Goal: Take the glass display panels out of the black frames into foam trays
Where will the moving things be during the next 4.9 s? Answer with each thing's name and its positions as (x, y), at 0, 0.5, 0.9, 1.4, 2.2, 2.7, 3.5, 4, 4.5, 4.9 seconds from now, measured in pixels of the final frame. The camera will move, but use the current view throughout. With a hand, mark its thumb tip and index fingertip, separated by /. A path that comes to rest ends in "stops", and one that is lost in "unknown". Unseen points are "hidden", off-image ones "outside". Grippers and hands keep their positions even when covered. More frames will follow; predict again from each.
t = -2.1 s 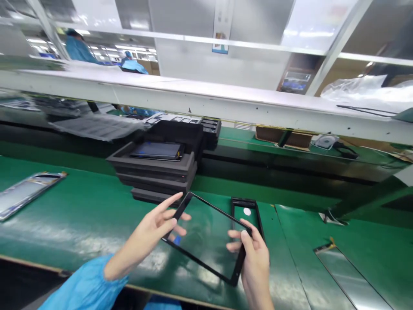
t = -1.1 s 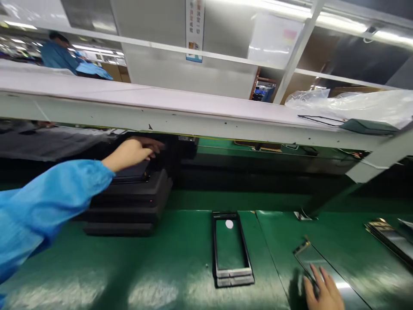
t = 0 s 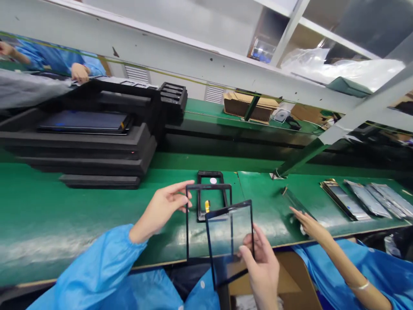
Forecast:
glass display panel: (231, 244) (210, 247) (206, 239) (206, 241) (202, 245) (199, 259) (201, 243) (196, 240) (201, 245) (190, 246)
black plastic frame: (208, 222) (201, 227) (204, 242) (204, 243) (202, 246) (199, 259) (201, 243) (196, 240) (201, 246) (190, 247)
left hand: (191, 197)/(194, 182) (184, 213)/(189, 196) (186, 216)/(189, 199) (186, 215)/(189, 198) (186, 219)/(189, 204) (184, 230)/(188, 216) (183, 221)/(181, 210) (176, 219)/(176, 206) (191, 226)/(198, 224) (196, 221)/(205, 219)
right hand: (246, 243)/(254, 226) (221, 239)/(229, 220) (219, 240)/(229, 220) (219, 239)/(230, 219) (223, 236)/(231, 216) (227, 223)/(225, 221) (242, 227)/(233, 239) (237, 229)/(232, 224) (231, 233)/(228, 229) (226, 224)/(216, 220)

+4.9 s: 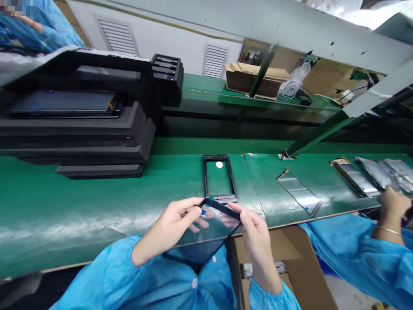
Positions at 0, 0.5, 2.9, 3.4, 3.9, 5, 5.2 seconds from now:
glass display panel: (201, 232) (206, 242) (104, 58) hidden hidden (104, 72) (104, 72)
black plastic frame: (201, 232) (207, 242) (104, 58) hidden hidden hidden hidden
glass display panel: (299, 193) (299, 193) (299, 193) (299, 193) (296, 190) (225, 233) (223, 231)
black plastic frame: (219, 177) (219, 177) (219, 177) (219, 177) (219, 177) (213, 215) (213, 219)
left hand: (205, 208)/(214, 204) (199, 210)/(205, 204) (113, 54)/(114, 55) unknown
right hand: (238, 209)/(226, 205) (243, 206)/(231, 219) unknown

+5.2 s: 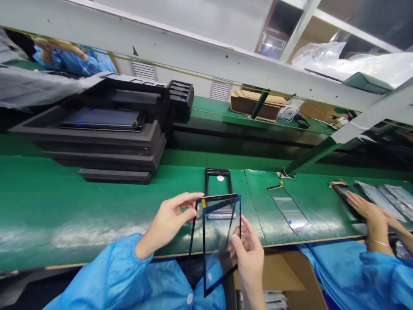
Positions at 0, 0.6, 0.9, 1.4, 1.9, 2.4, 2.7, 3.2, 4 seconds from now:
glass display panel: (222, 244) (220, 246) (219, 249) (218, 251) (218, 241) (216, 240) (214, 237) (213, 254) (208, 243)
black plastic frame: (214, 226) (215, 228) (215, 229) (214, 228) (217, 244) (217, 243) (215, 240) (209, 259) (205, 246)
left hand: (198, 208)/(202, 195) (199, 211)/(200, 197) (199, 212)/(200, 197) (198, 212)/(198, 199) (199, 215)/(201, 201) (199, 214)/(199, 199) (200, 213)/(200, 201) (199, 226)/(201, 211) (201, 224)/(204, 212)
right hand: (234, 233)/(240, 218) (231, 233)/(238, 219) (229, 233)/(235, 219) (229, 236)/(235, 220) (229, 237)/(238, 220) (227, 235)/(237, 218) (229, 236)/(239, 219) (239, 219)/(234, 217) (235, 224)/(225, 231)

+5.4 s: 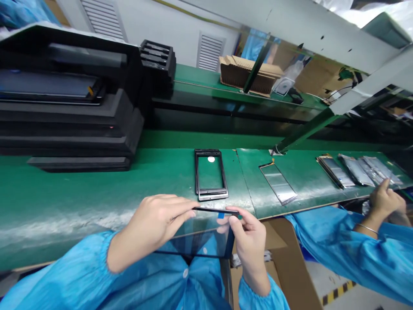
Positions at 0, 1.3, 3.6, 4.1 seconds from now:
glass display panel: (197, 232) (204, 234) (53, 41) hidden
black plastic frame: (197, 232) (204, 234) (53, 41) hidden
stack of black foam trays: (65, 97) (65, 97) (65, 97) (49, 110)
left hand: (193, 211)/(199, 208) (197, 216)/(202, 192) outside outside
right hand: (230, 212)/(224, 209) (224, 203)/(213, 211) (147, 174)/(153, 166) (128, 117)/(126, 123)

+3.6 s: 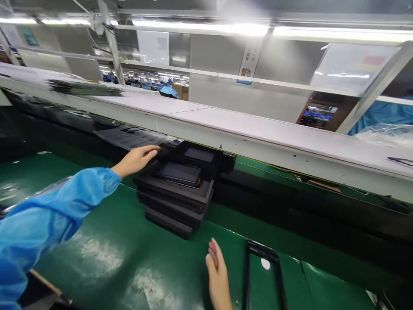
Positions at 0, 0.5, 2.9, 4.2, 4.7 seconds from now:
left hand: (159, 152)/(161, 150) (149, 180)/(153, 182) unknown
right hand: (209, 253)/(212, 241) (211, 194)/(206, 195) (196, 235)/(197, 236) (200, 243)/(199, 244) (199, 244)/(198, 246)

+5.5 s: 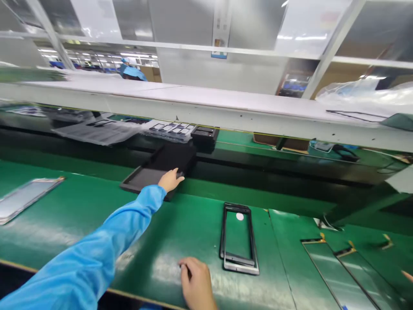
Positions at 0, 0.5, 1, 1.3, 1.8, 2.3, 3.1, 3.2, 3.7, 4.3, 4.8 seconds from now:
glass display panel: (332, 276) (332, 276) (332, 276) (317, 299) (308, 299) (307, 301) (226, 286) (224, 289) (222, 299) (223, 293) (216, 286)
black plastic frame: (238, 236) (238, 236) (238, 236) (239, 231) (239, 229) (238, 227) (214, 269) (213, 272) (216, 267) (216, 280) (223, 295)
left hand: (182, 177)/(180, 172) (164, 199)/(166, 198) (222, 207)/(220, 204) (230, 206)/(227, 204) (230, 208)/(228, 202) (225, 208)/(227, 203) (200, 242)/(205, 227) (199, 246)/(205, 231) (200, 250)/(205, 234) stops
right hand: (184, 268)/(175, 268) (185, 265)/(177, 267) (313, 269)/(319, 261) outside/(308, 305) outside/(305, 304) outside (245, 288)/(253, 264) (243, 288)/(251, 264) (241, 296)/(250, 270) (242, 298)/(256, 270) (237, 296)/(251, 270)

